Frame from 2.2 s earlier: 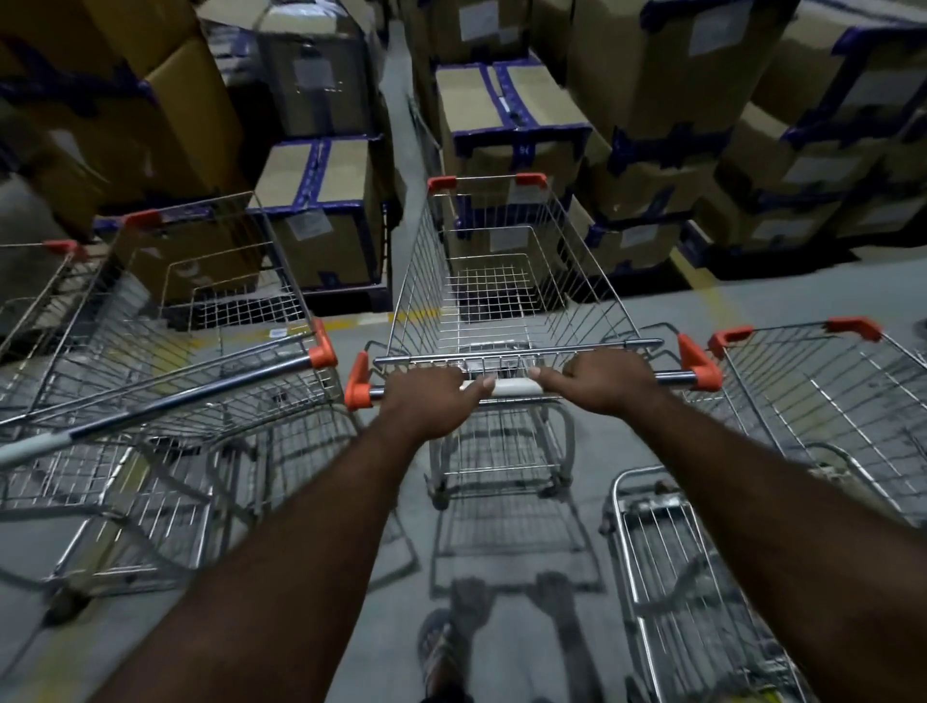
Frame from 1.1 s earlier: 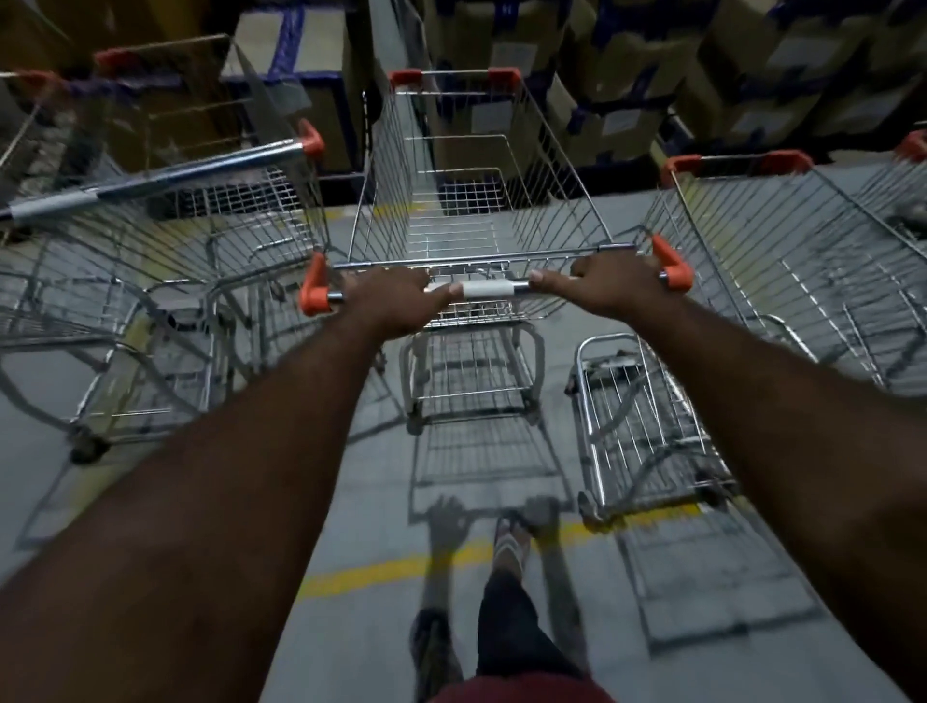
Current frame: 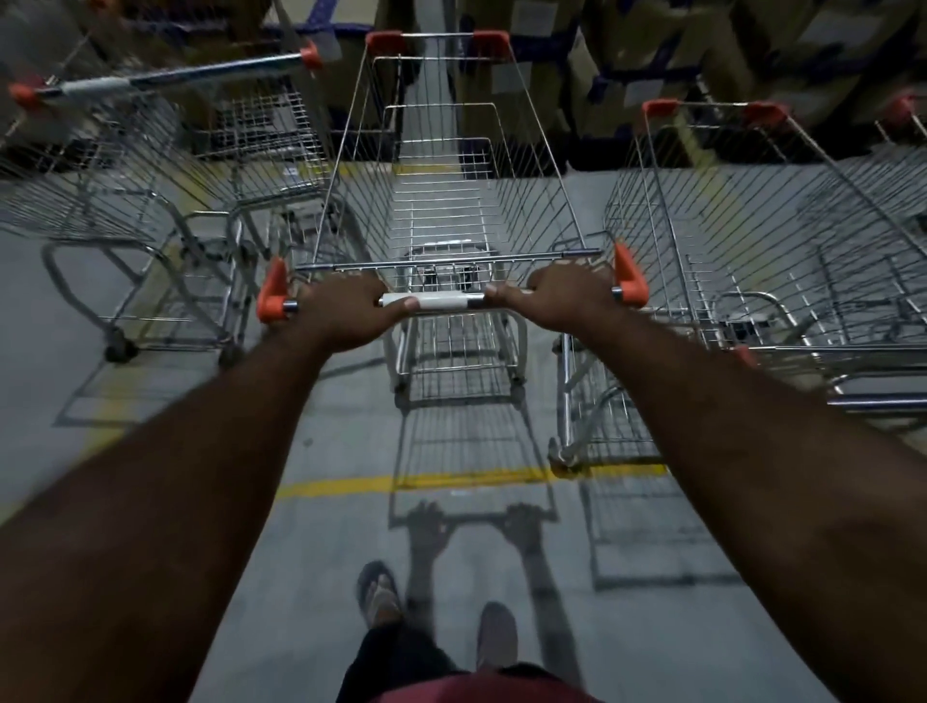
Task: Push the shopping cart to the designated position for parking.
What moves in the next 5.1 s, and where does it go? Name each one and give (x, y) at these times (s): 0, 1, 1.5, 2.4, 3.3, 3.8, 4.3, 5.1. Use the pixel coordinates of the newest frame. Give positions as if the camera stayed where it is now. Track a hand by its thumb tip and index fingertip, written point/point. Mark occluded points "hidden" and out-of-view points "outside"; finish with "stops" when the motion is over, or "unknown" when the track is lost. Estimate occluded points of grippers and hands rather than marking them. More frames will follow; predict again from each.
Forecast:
wire shopping cart with orange corners: (446, 225) (456, 236) (456, 256) (454, 285) (457, 282) (453, 284) (457, 284) (455, 273)
left hand: (420, 299)/(381, 316) (400, 333)/(373, 330) (398, 394)/(369, 383) (392, 498)/(353, 473) (381, 483)/(350, 456) (384, 476)/(341, 476) (380, 489)/(338, 476) (404, 426)/(363, 431)
right hand: (484, 287)/(533, 307) (468, 326)/(531, 342) (473, 390)/(536, 410) (484, 477)/(549, 471) (473, 473)/(543, 471) (473, 485)/(543, 468) (476, 480)/(543, 476) (491, 425)/(553, 431)

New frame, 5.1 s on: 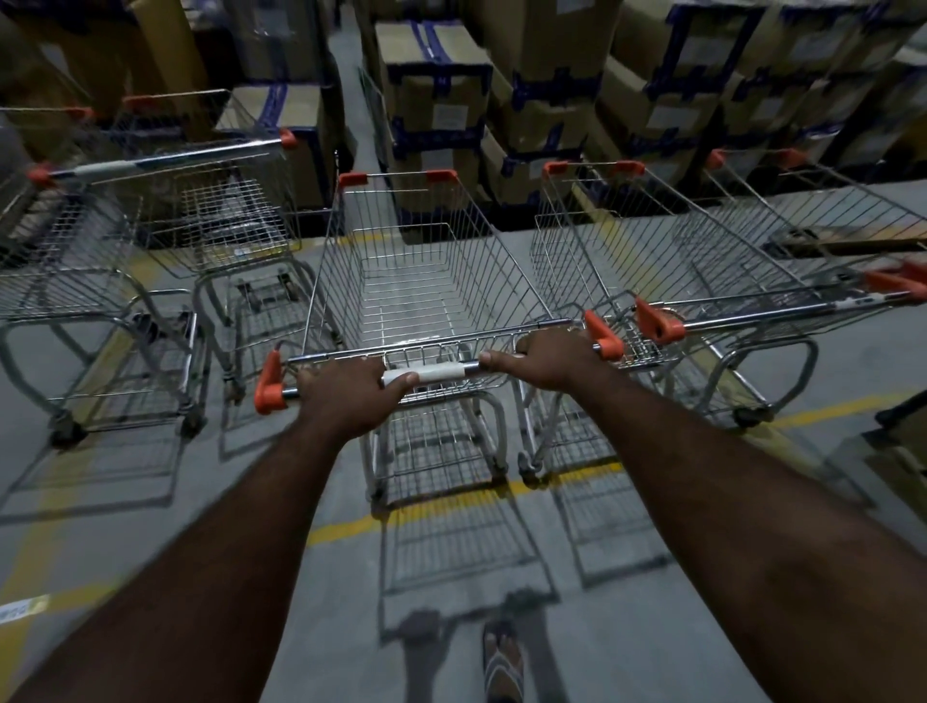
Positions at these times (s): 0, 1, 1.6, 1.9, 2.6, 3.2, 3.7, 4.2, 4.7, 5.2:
wire shopping cart with orange corners: (417, 304) (416, 308) (414, 309) (443, 295) stops
wire shopping cart with orange corners: (214, 200) (214, 200) (214, 200) (214, 200) (214, 200) (185, 171) (213, 191) (209, 192) (206, 215) (205, 228)
left hand: (414, 373)/(380, 388) (413, 375)/(379, 390) (415, 369)/(385, 385) (378, 289)/(349, 303) (52, 181)/(27, 144) (60, 156)/(45, 133) (132, 165)/(124, 180) (103, 164)/(103, 184) (70, 195)/(69, 212) (56, 224)/(59, 239)
right hand: (481, 355)/(524, 371) (480, 357)/(520, 364) (481, 359)/(522, 365) (435, 282)/(469, 290) (67, 167)/(110, 139) (93, 133)/(132, 120) (175, 149)/(215, 168) (143, 152)/(195, 178) (158, 188)/(212, 212) (159, 217)/(208, 236)

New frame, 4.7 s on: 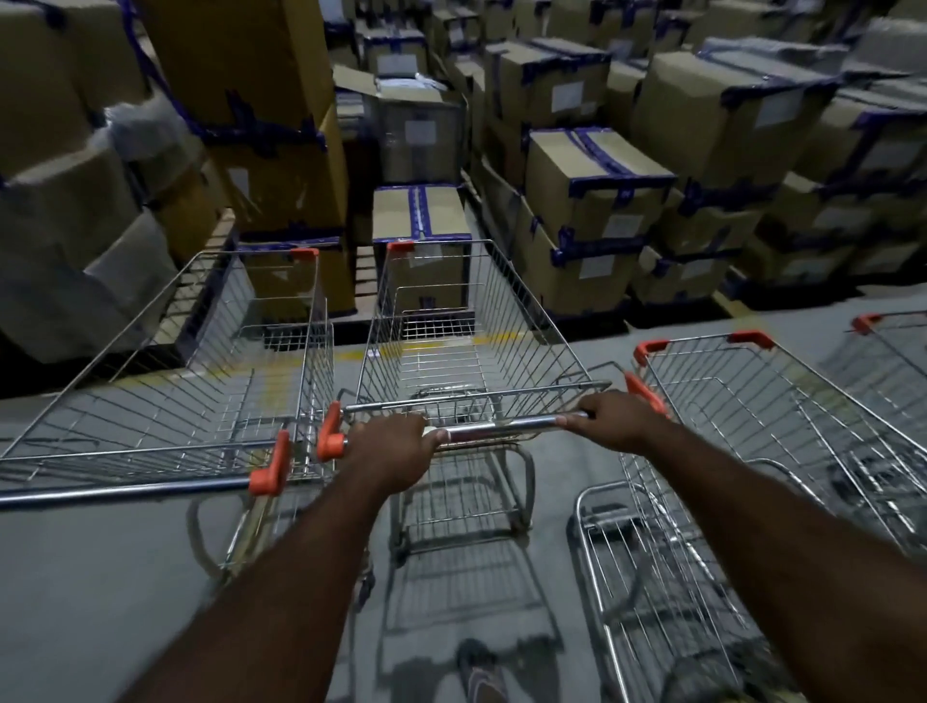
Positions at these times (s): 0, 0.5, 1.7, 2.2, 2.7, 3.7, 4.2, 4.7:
wire shopping cart with orange corners: (446, 370) (457, 390) (471, 451) (489, 479) (500, 506) (512, 544) (511, 548) (500, 542)
left hand: (443, 428)/(419, 438) (459, 489)/(432, 490) outside/(460, 654) outside outside outside outside outside
right hand: (552, 416)/(572, 423) (581, 469)/(603, 474) (719, 642)/(712, 618) outside outside outside outside outside

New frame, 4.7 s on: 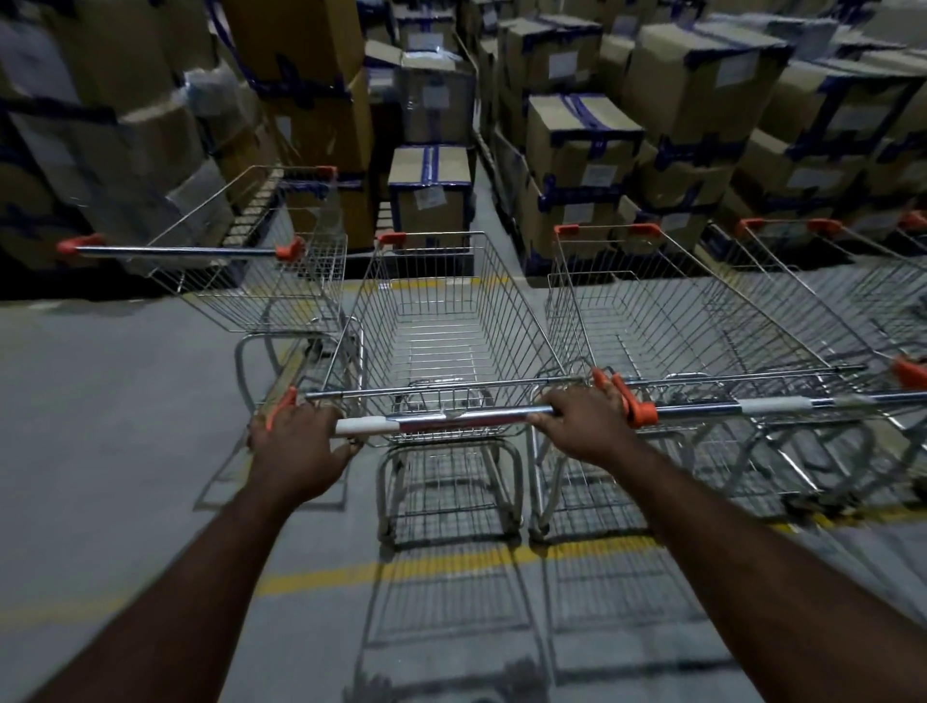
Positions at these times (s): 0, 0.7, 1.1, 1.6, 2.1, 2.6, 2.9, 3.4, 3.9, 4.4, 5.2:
wire shopping cart with orange corners: (439, 348) (439, 349) (440, 348) (442, 350) (457, 334) stops
wire shopping cart with orange corners: (261, 258) (261, 258) (261, 258) (261, 258) (261, 258) (261, 258) (261, 258) (257, 253) (278, 261) (296, 254) (295, 268)
left hand: (358, 441)/(339, 419) (358, 448)/(339, 424) (361, 441)/(345, 430) (362, 442)/(344, 433) (320, 390)/(303, 371) (212, 310)/(189, 290) (169, 256)/(145, 232) (112, 238)/(99, 209) (132, 245)/(130, 228) (182, 238)/(187, 239) (166, 262)/(163, 271)
right hand: (529, 408)/(545, 415) (531, 412)/(546, 417) (526, 414)/(544, 424) (524, 418)/(542, 430) (394, 387)/(414, 369) (241, 305)/(261, 286) (188, 259)/(209, 239) (128, 232)/(155, 211) (172, 248)/(197, 238) (228, 235)/(252, 241) (226, 262)/(250, 268)

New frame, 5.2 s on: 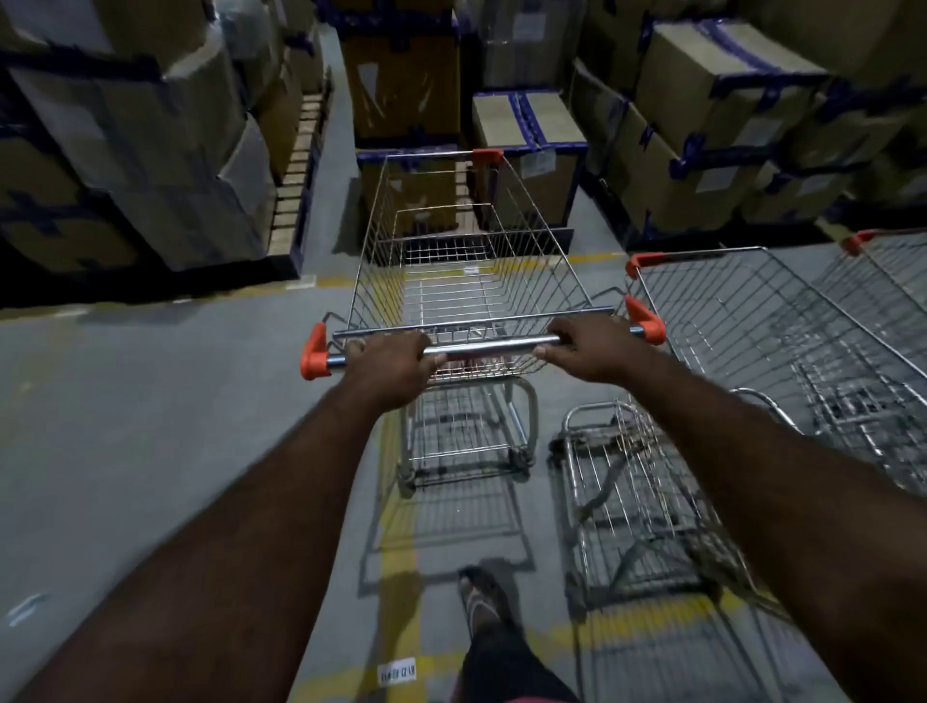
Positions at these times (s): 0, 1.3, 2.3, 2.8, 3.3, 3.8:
wire shopping cart with orange corners: (461, 287) (478, 382) (480, 445) (479, 460) stops
left hand: (443, 351)/(428, 360) (483, 584)/(441, 605) outside outside outside outside
right hand: (533, 347)/(554, 349) (610, 576)/(642, 556) outside outside outside outside

